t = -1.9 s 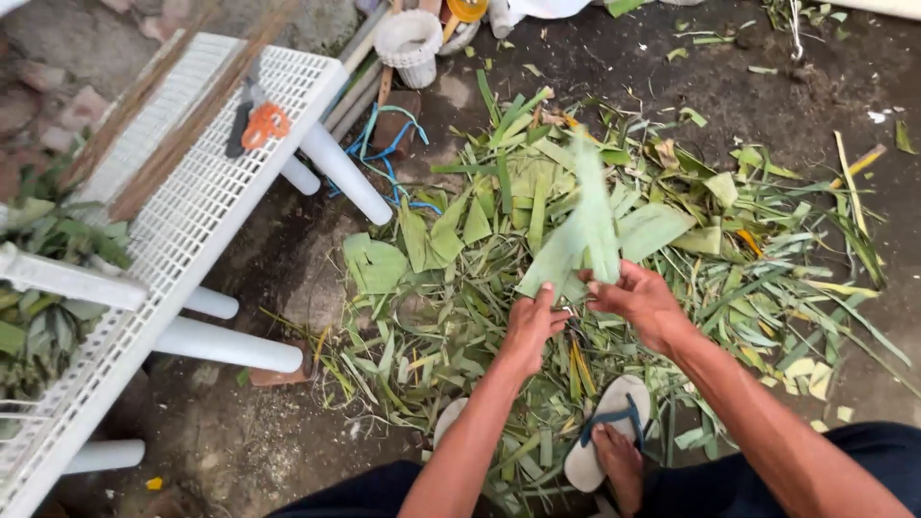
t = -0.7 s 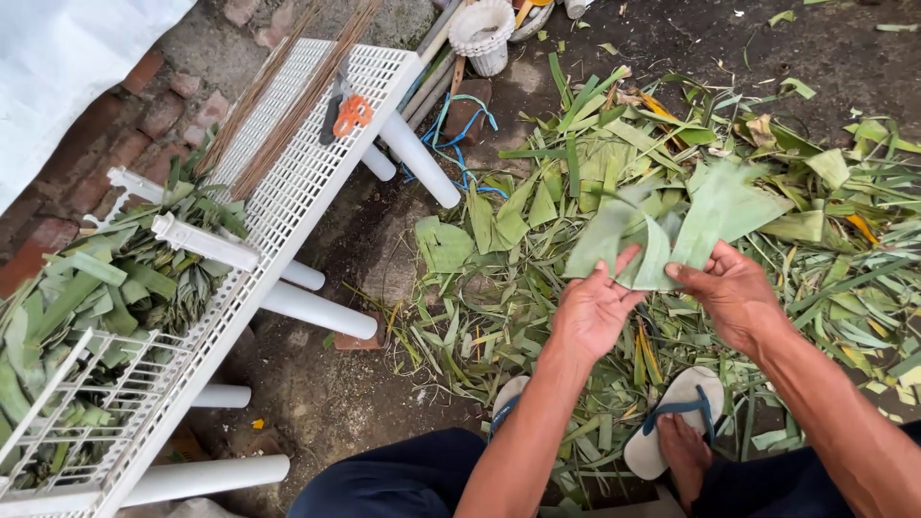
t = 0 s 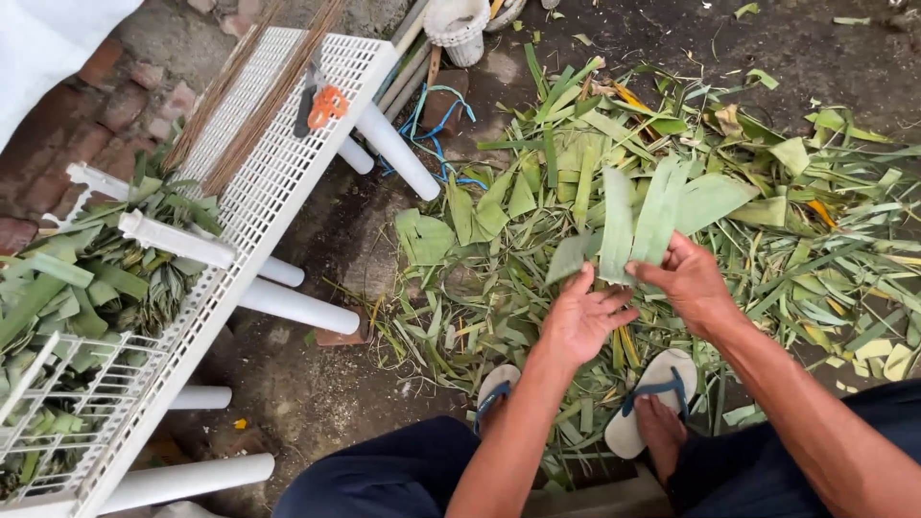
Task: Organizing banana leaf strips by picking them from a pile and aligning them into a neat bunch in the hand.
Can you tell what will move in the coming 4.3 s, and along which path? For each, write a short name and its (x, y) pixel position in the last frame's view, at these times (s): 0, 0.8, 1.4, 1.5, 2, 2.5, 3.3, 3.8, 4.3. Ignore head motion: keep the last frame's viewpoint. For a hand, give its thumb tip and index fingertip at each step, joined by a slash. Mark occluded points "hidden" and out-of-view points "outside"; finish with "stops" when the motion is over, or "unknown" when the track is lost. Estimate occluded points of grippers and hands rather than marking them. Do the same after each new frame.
bunch of green banana leaf strips: (633, 227) (629, 246) (652, 229) (654, 227) (655, 235) (646, 246) (639, 260) (647, 250) (634, 259)
left hand: (593, 262)/(590, 272) (608, 286)/(602, 272) (626, 288)/(608, 243) (627, 291)/(606, 245) (633, 291)/(607, 240) (630, 293)/(605, 239) (632, 292)/(610, 245) (628, 295)/(604, 241) (634, 297)/(603, 237)
right hand: (637, 277)/(639, 247) (655, 249)/(656, 235) (655, 243)/(662, 233) (656, 242)/(663, 230) (669, 232)/(690, 203) (671, 222)/(676, 207) (677, 233)/(668, 228) (673, 226)/(669, 218) (680, 232)/(671, 232)

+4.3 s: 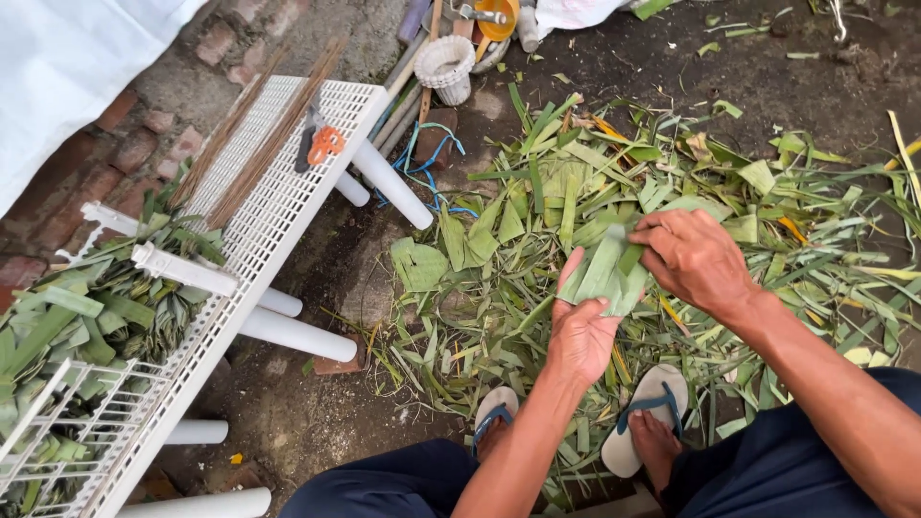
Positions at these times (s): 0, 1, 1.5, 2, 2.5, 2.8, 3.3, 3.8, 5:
bunch of green banana leaf strips: (607, 269) (608, 267) (611, 268) (614, 264) (612, 264) (607, 266) (618, 256) (587, 284) (613, 265)
left hand: (609, 303)/(578, 250) (598, 305)/(571, 252) (601, 309)/(572, 254) (599, 309)/(567, 248) (598, 304)/(565, 250) (608, 297)/(571, 255) (599, 277)/(604, 274) (564, 268)/(563, 271) (591, 284)/(606, 275)
right hand: (646, 243)/(639, 243) (647, 252)/(643, 249) (644, 254)/(635, 251) (656, 232)/(651, 227) (639, 248)/(640, 230) (638, 250)/(642, 224) (633, 255)/(636, 243) (636, 277)/(632, 261) (636, 258)/(628, 258)

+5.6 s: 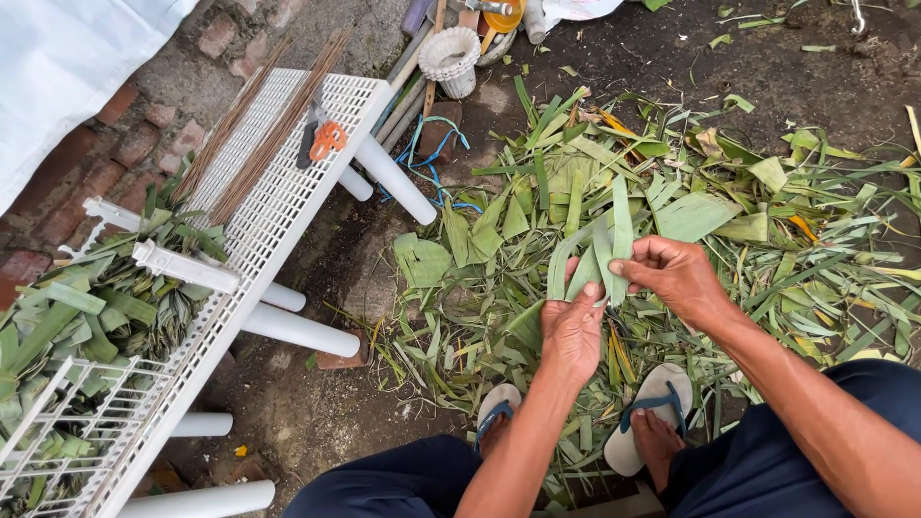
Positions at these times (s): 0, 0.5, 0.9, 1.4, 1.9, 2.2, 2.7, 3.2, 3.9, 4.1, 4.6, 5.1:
bunch of green banana leaf strips: (602, 256) (578, 257) (567, 261) (560, 260) (582, 253) (602, 246) (582, 270) (596, 262) stops
left hand: (601, 286)/(581, 263) (573, 280)/(552, 276) (570, 278)/(542, 295) (565, 279)/(537, 259) (581, 278)/(563, 261) (591, 280)/(592, 285) (582, 290)/(572, 267) (596, 296)/(583, 264) stops
right hand: (619, 269)/(622, 260) (617, 287)/(618, 278) (654, 241)/(653, 235) (743, 198)/(763, 190) (629, 258)/(611, 260) (623, 249)/(620, 245) (632, 240)/(640, 246) (636, 233)/(628, 249) (640, 234)/(631, 243) (664, 218)/(631, 244) (623, 256)/(615, 248) (629, 247)/(624, 241)

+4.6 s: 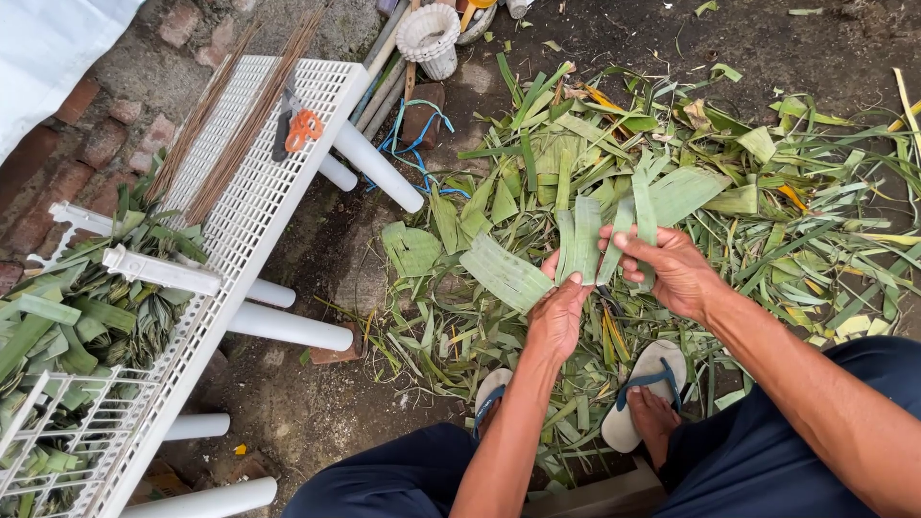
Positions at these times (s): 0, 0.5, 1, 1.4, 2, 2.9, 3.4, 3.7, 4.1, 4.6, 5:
bunch of green banana leaf strips: (587, 242) (587, 244) (581, 242) (577, 241) (518, 240) (555, 237) (533, 259) (529, 231) (575, 241) (570, 243) (577, 238)
left hand: (582, 277)/(566, 247) (583, 281)/(567, 250) (578, 276)/(565, 244) (576, 273)/(561, 243) (527, 258)/(505, 235) (557, 265)/(538, 239) (544, 271)/(528, 249) (537, 267)/(518, 238) (566, 280)/(549, 252) (553, 268)/(533, 251) (556, 269)/(535, 254)
right hand: (613, 240)/(605, 232) (619, 230)/(614, 224) (643, 212)/(638, 222) (640, 217)/(639, 227) (591, 275)/(567, 299) (588, 221)/(590, 230) (652, 203)/(635, 200) (633, 215)/(616, 205) (578, 236)/(585, 241) (561, 258)/(576, 266) (572, 260)/(585, 273)

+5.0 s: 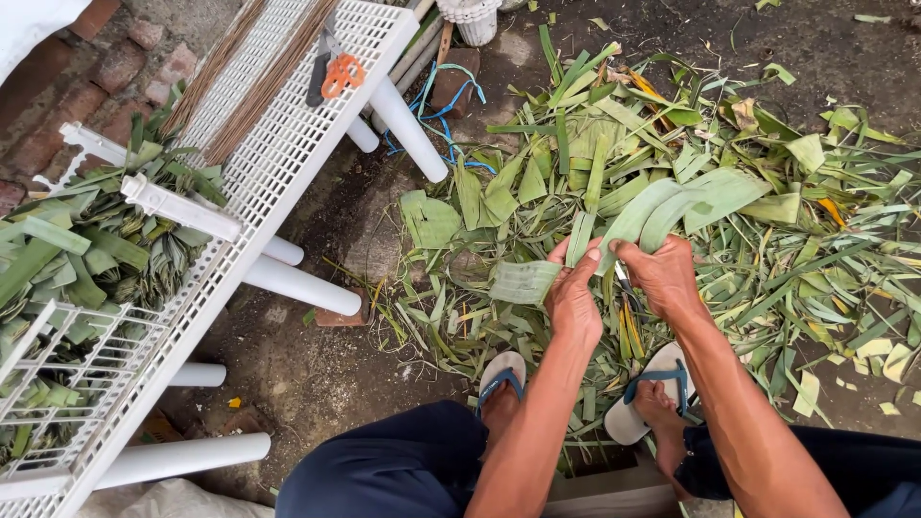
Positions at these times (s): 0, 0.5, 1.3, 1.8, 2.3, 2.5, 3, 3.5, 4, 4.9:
bunch of green banana leaf strips: (625, 224) (628, 226) (626, 224) (637, 228) (619, 228) (609, 237) (554, 244) (622, 241) (661, 212) (635, 223)
left hand: (597, 255)/(574, 237) (597, 254)/(573, 239) (590, 257)/(569, 240) (601, 257)/(581, 236) (568, 252)/(553, 245) (586, 252)/(566, 245) (574, 252)/(551, 236) (592, 268)/(571, 223) (598, 273)/(592, 235) (576, 251)/(598, 250)
right hand: (617, 247)/(630, 262) (614, 246)/(625, 261) (613, 259)/(614, 254) (643, 208)/(646, 217) (648, 206)/(640, 225) (597, 237)/(612, 243) (725, 179)/(740, 191) (655, 236)/(651, 215) (639, 213)/(640, 211) (654, 209)/(652, 212)

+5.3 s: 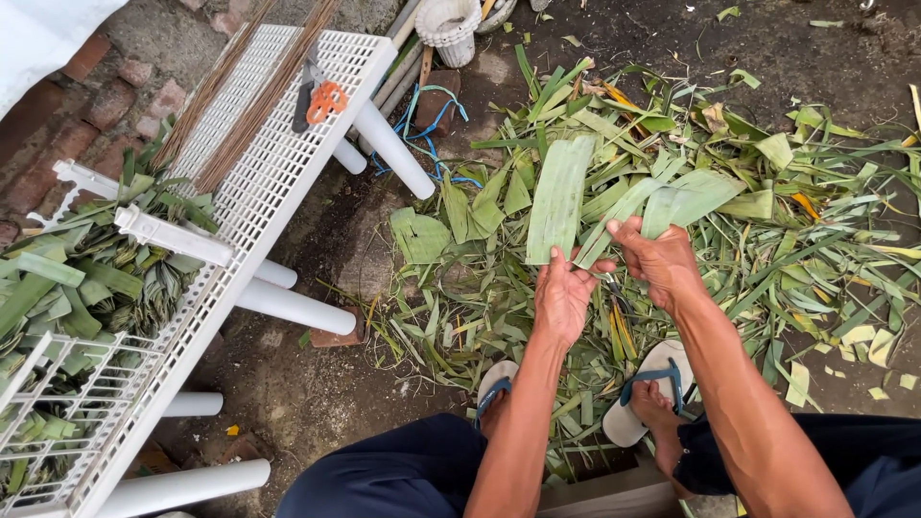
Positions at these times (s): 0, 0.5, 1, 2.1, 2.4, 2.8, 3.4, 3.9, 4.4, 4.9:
bunch of green banana leaf strips: (612, 219) (611, 222) (608, 229) (618, 227) (637, 212) (664, 212) (636, 201) (630, 208) (612, 215) (625, 212)
left hand: (554, 248)/(584, 247) (547, 251)/(574, 244) (522, 260)/(550, 247) (621, 258)/(609, 253) (617, 262)/(604, 257) (560, 233)/(593, 239) (592, 253)/(589, 237) (586, 251)/(586, 240) (567, 252)/(574, 252) (591, 258)/(573, 230)
right hand: (614, 229)/(623, 240) (614, 226)/(624, 236) (603, 231)/(613, 238) (595, 233)/(595, 222) (612, 230)/(610, 224) (641, 206)/(620, 203) (618, 246)/(632, 251) (615, 246)/(627, 249) (602, 261)/(601, 240) (613, 239)/(624, 244)

